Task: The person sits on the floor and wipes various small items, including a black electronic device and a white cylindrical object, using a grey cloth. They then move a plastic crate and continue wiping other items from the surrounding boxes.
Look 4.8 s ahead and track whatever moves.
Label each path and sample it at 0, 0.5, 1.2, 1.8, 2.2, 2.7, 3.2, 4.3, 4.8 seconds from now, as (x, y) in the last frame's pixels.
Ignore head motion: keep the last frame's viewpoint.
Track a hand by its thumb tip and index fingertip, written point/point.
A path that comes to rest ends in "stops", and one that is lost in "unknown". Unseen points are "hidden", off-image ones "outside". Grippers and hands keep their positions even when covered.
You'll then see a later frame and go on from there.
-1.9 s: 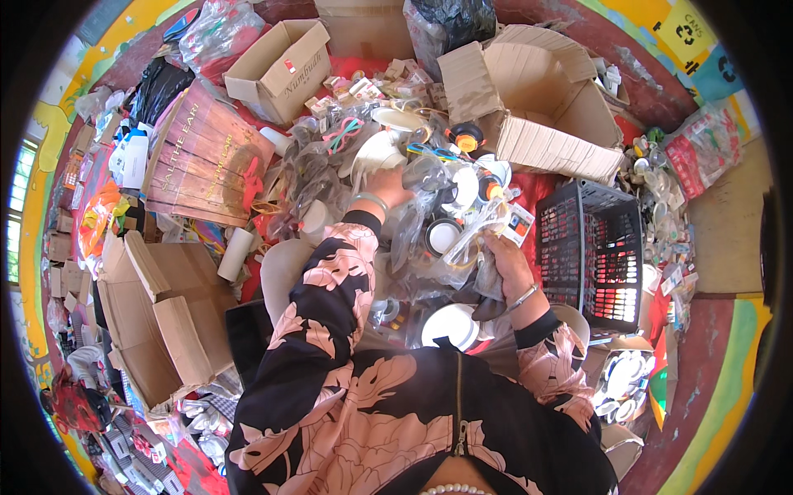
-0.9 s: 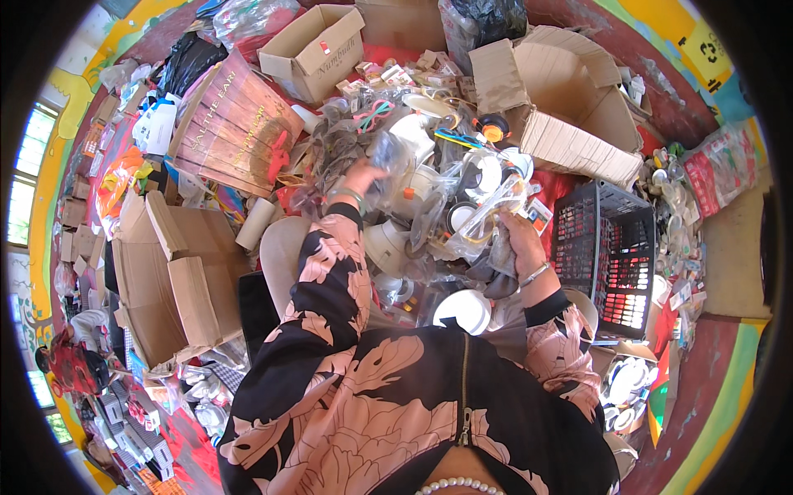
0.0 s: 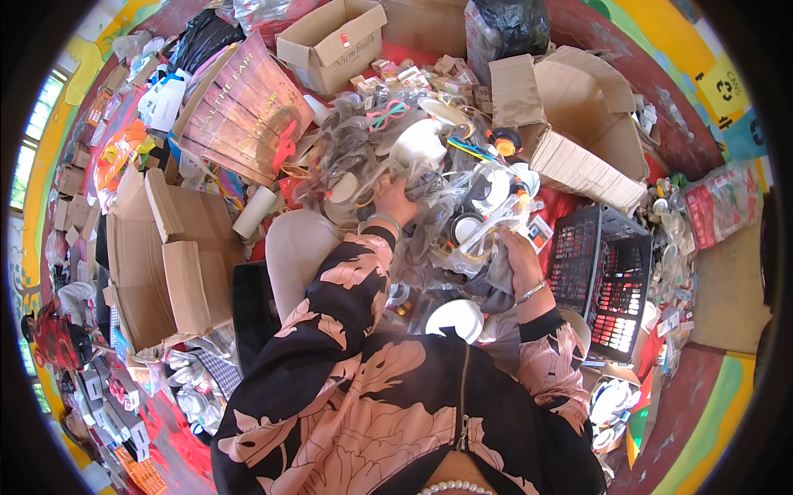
grey cloth: (498, 272) (498, 276) (497, 274) (497, 277) (503, 277) (489, 269) hidden hidden (487, 238)
bundle of clear plastic-wrapped items: (421, 188) (406, 177) (410, 172) (453, 187) (419, 159) (450, 189) (453, 252) (448, 231) (491, 177)
left hand: (415, 203)/(403, 180) (398, 188)/(387, 172) (415, 194)/(404, 169) (437, 201)/(429, 173) (424, 180)/(421, 173) (427, 206)/(439, 194) (429, 265)/(441, 263) (433, 272)/(432, 229) (485, 206)/(478, 172)
right hand: (502, 231)/(494, 233) (505, 229)/(495, 232) (498, 232)/(490, 235) (501, 230)/(492, 234) (510, 228)/(501, 231) (494, 212)/(487, 216) (453, 237)/(450, 225) (440, 263)/(442, 225) (487, 208)/(480, 200)

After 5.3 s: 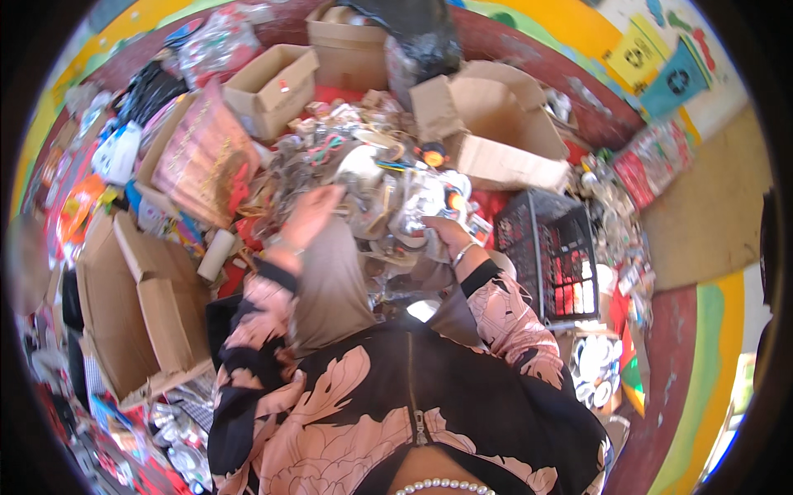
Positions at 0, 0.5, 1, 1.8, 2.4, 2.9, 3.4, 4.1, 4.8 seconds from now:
grey cloth: (432, 247) (450, 290) (460, 301) (464, 293) (452, 291) (447, 292) (454, 286) (442, 286) (450, 294)
large open cardboard box with round lids: (143, 309) (143, 309) (143, 309) (143, 309) (137, 312) (138, 313) (157, 323) (138, 326) (123, 330)
black fabric storage bin: (226, 324) (234, 335) (258, 354) (253, 371) stops
left hand: (337, 192)/(341, 194) (279, 346)/(276, 345) (306, 394)/(304, 396) (250, 387)/(245, 386) (139, 385)/(138, 380) (152, 397)/(148, 391) (170, 423)/(169, 413) (171, 290)/(164, 293) (116, 338)/(115, 345)
right hand: (423, 218)/(418, 224) (447, 257)/(435, 259) (466, 257)/(454, 262) (455, 256)/(448, 261) (443, 253)/(437, 258) (441, 254)/(435, 260) (438, 251)/(432, 257) (439, 258)/(433, 262) (436, 263)/(430, 268)

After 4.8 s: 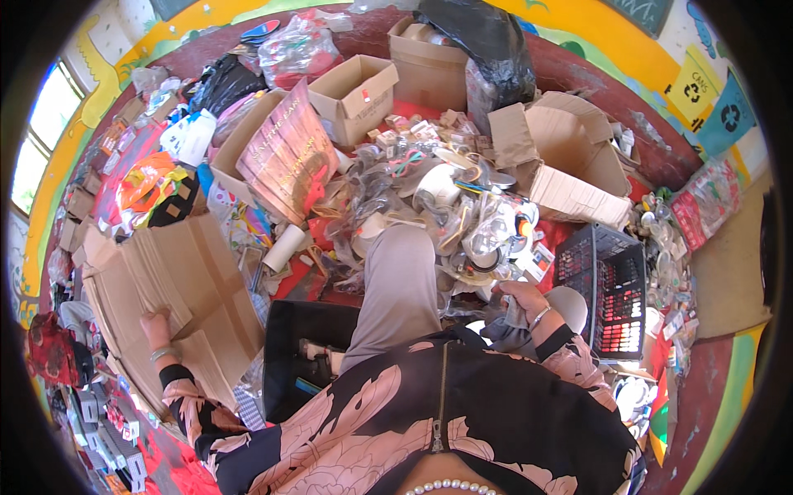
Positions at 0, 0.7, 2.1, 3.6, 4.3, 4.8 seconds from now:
grey cloth: (511, 317) (505, 314) (417, 118) (498, 276) (516, 281) (502, 220)
large open cardboard box with round lids: (174, 303) (190, 111) (394, 34) (395, 67) stops
cardboard box with pink printed flap: (279, 155) (279, 155) (279, 155) (300, 149) (286, 156) (286, 156)
right hand: (502, 286)/(495, 290) (494, 289)/(488, 295) (429, 85)/(419, 94) (489, 236)/(483, 241) (504, 242)/(499, 247) (512, 168)/(504, 176)

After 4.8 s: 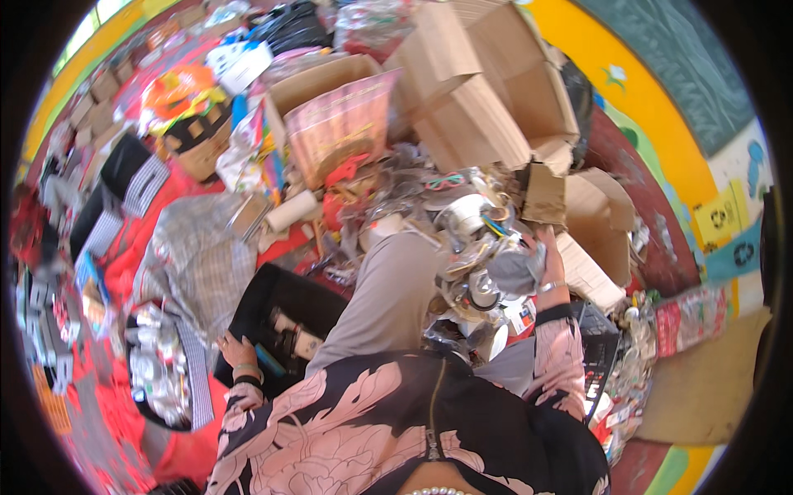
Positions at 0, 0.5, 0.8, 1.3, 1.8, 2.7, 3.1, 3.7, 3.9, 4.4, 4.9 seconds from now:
grey cloth: (517, 269) (498, 174) (488, 163) (568, 248) (650, 384) (564, 450) (570, 441) (555, 335) (553, 328) (550, 344) (524, 351)
large open cardboard box with round lids: (486, 89) (490, 79) (469, 74) (561, 119) (685, 281) (627, 405) (626, 410) (640, 399) stops
black fabric storage bin: (283, 322) hidden hidden hidden hidden hidden (283, 317) (281, 333) (277, 338) (260, 365) hidden
left hand: (243, 340)/(224, 331) (361, 187)/(363, 175) (419, 121)/(426, 137) (501, 144)/(514, 152) (654, 294)/(656, 300) (484, 225)/(478, 224) (268, 253)/(260, 250) (259, 383)/(245, 397) (259, 387)/(248, 399) (239, 333)/(234, 327) (379, 308)/(386, 299)
right hand: (545, 226)/(534, 230) (527, 146)/(520, 150) (506, 151)/(502, 155) (594, 215)/(591, 210) (687, 374)/(683, 373) (593, 449)/(588, 446) (595, 415)/(591, 415) (550, 300)/(546, 297) (544, 293)/(541, 290) (542, 307)/(543, 301) (525, 363)/(529, 365)

